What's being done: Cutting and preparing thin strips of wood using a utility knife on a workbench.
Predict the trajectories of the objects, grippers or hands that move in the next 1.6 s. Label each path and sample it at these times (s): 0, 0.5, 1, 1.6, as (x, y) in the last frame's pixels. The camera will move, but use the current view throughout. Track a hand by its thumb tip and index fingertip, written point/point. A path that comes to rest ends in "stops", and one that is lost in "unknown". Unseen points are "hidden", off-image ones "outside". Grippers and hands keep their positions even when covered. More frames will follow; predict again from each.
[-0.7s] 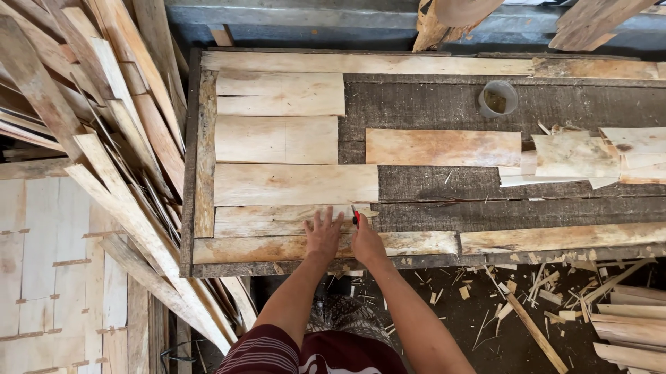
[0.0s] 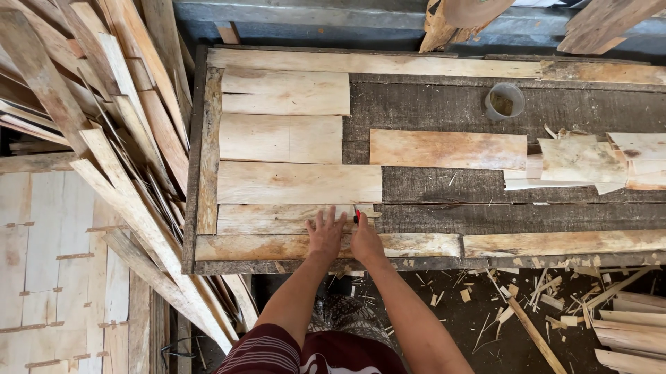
red utility knife: (357, 216) (356, 216) (356, 223) (356, 230)
right hand: (354, 230)/(365, 212) (353, 230)/(363, 212) (355, 239)/(364, 219) (354, 248)/(366, 227)

